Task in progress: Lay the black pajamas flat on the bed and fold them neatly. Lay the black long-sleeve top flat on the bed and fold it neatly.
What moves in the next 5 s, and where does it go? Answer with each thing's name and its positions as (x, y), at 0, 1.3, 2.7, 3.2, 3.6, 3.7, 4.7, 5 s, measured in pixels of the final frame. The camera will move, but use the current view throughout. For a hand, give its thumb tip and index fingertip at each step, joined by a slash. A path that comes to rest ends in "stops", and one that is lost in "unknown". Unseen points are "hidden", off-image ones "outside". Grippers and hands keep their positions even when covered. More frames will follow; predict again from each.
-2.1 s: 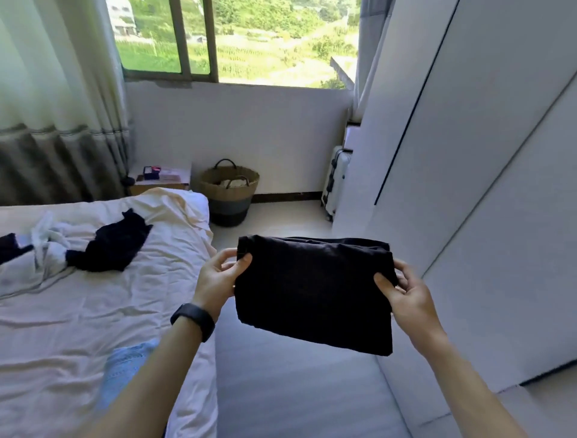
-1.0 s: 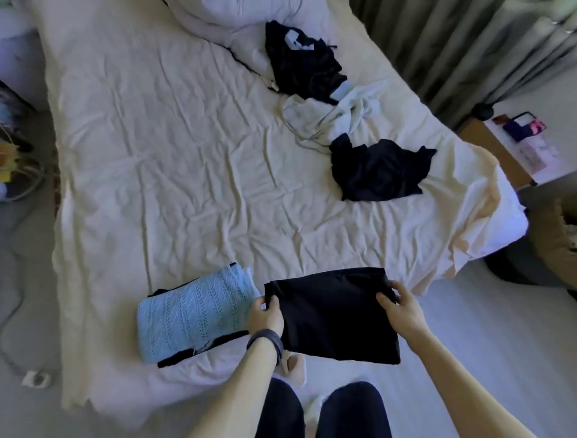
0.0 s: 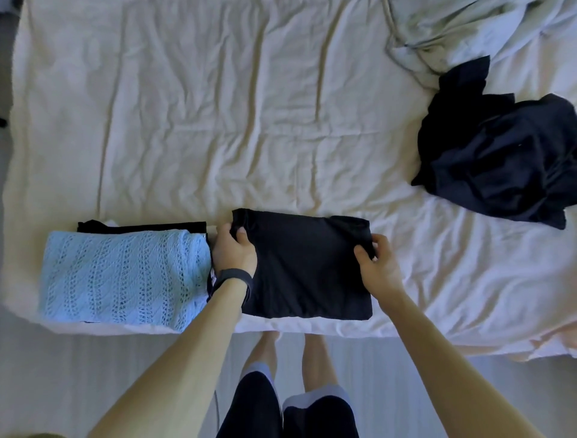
black long-sleeve top: (498, 155) (498, 155) (179, 22) hidden hidden hidden hidden hidden
left hand: (236, 228)/(232, 229) (279, 261)/(284, 227) (12, 154)/outside unknown
right hand: (356, 245)/(361, 238) (354, 277)/(360, 245) outside unknown

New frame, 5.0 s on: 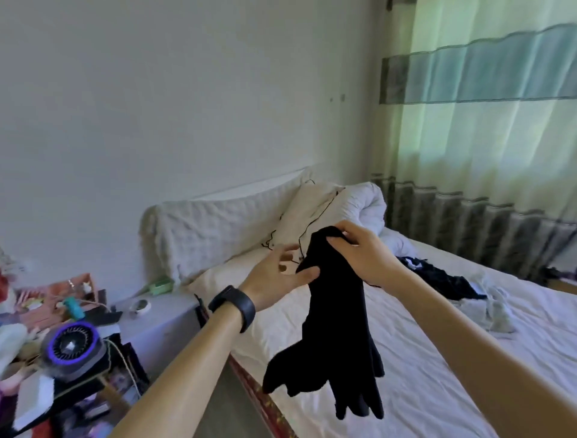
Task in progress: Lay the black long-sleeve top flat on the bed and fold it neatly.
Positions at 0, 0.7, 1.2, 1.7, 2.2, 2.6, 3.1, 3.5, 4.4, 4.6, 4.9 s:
black long-sleeve top: (335, 325) (342, 277) (344, 242) (351, 226) (359, 219) (349, 206) (364, 213) (352, 214) (331, 258) (335, 256) (337, 242)
left hand: (319, 270)/(303, 248) (330, 225)/(328, 220) (368, 194)/(363, 193) (348, 198)/(350, 194) (347, 161)/(347, 163) (376, 152)/(378, 156) (334, 157)/(335, 156) (337, 164)/(335, 169) (314, 221)/(320, 231) (323, 211)/(326, 215) (324, 197)/(321, 195)
right hand: (328, 235)/(325, 238) (391, 231)/(388, 233) (344, 213)/(358, 215) (395, 183)/(395, 183) (411, 187)/(409, 185) (363, 162)/(375, 162) (428, 185)/(427, 187) (414, 183)/(410, 193) (410, 265)/(411, 261) (420, 246)/(423, 247) (414, 222)/(420, 219)

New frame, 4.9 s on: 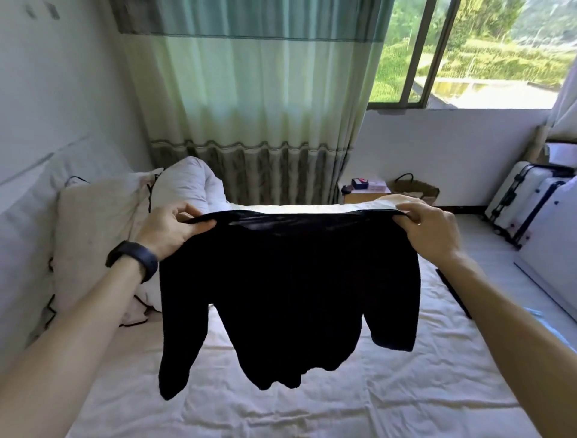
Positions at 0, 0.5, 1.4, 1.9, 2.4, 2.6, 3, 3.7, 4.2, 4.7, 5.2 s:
black long-sleeve top: (288, 294) (266, 323) (280, 411) outside outside outside outside outside outside (275, 397) (277, 390)
left hand: (214, 223)/(203, 222) (190, 278)/(180, 294) (124, 331)/(131, 330) (132, 362)/(139, 354) (133, 350)/(130, 368) (111, 398)/(87, 423) outside/(148, 434) (140, 409)/(121, 430) outside (200, 294)/(191, 303) (245, 405)/(236, 383)
right hand: (396, 213)/(395, 206) (372, 256)/(369, 258) (416, 345)/(413, 342) (470, 366)/(460, 362) (479, 339)/(465, 338) (474, 328)/(462, 330) (452, 346)/(453, 335) (525, 394)/(498, 379) outside (346, 286)/(347, 288) (319, 410)/(334, 399)

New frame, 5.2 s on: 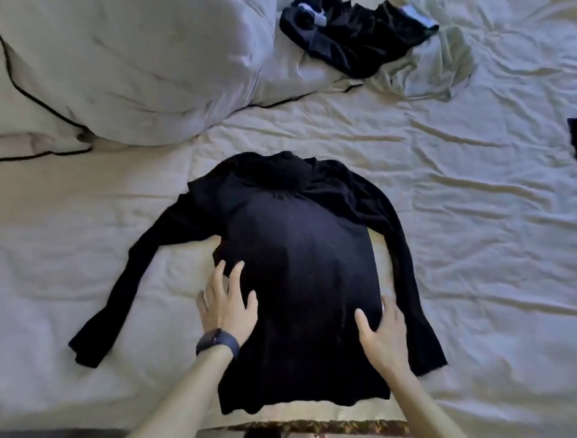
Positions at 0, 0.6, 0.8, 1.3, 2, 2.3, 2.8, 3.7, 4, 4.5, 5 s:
black long-sleeve top: (299, 280) (303, 280) (292, 301) (286, 294) (286, 294) (288, 273) (288, 294) (341, 234) (357, 214) (374, 217) (363, 221)
left hand: (253, 294)/(240, 265) (225, 390)/(218, 393) outside/(187, 437) (239, 403)/(224, 366) (236, 190)/(229, 173) (241, 159)/(237, 156) (312, 254)/(312, 229) (392, 219)/(392, 202) (416, 222)/(413, 218) (434, 208)/(427, 207) (441, 209)/(436, 212)
right hand: (359, 311)/(378, 296) (391, 394)/(391, 397) outside (362, 422)/(367, 395) (329, 194)/(337, 177) (357, 170)/(362, 169) (339, 277)/(357, 256) (533, 261)/(536, 247) (527, 237)/(526, 239) (570, 249)/(572, 259) (567, 259)/(564, 264)

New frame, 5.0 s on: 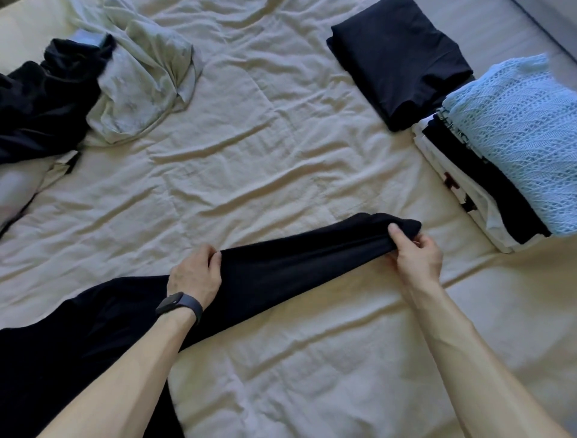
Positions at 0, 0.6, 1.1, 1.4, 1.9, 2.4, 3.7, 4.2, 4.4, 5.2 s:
black long-sleeve top: (86, 361) (121, 309) outside outside outside outside outside outside outside outside
left hand: (218, 254)/(216, 261) (325, 218)/(323, 216) (173, 353)/(157, 324) (112, 372)/(94, 346) outside outside outside outside outside outside
right hand: (390, 226)/(394, 233) (405, 212)/(405, 209) (231, 344)/(235, 313) (119, 358)/(119, 326) (13, 437)/(14, 392) outside outside outside outside outside

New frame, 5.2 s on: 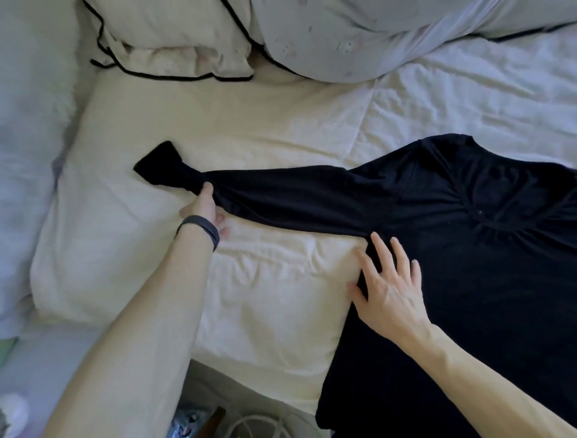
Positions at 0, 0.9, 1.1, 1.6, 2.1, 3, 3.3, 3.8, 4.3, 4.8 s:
black long-sleeve top: (469, 303) (417, 302) (375, 285) (354, 282) (389, 289) (352, 248) (340, 206) (334, 190) (351, 248) (344, 263)
left hand: (212, 182)/(217, 203) (180, 209)/(178, 209) (163, 174)/(149, 142) (104, 135)/(114, 134) (170, 206)/(183, 165) (141, 178)/(123, 172) (141, 177)/(135, 178) (143, 171)/(135, 184) (145, 152)/(142, 162) (119, 167)/(113, 161)
right hand: (354, 286)/(362, 255) (295, 261)/(312, 247) (213, 212)/(231, 185) (198, 206)/(196, 193) (228, 215)/(235, 200) (196, 161)/(202, 161) (176, 171)/(184, 168) (149, 158)/(157, 154) (173, 152)/(179, 142) (286, 202)/(301, 197)

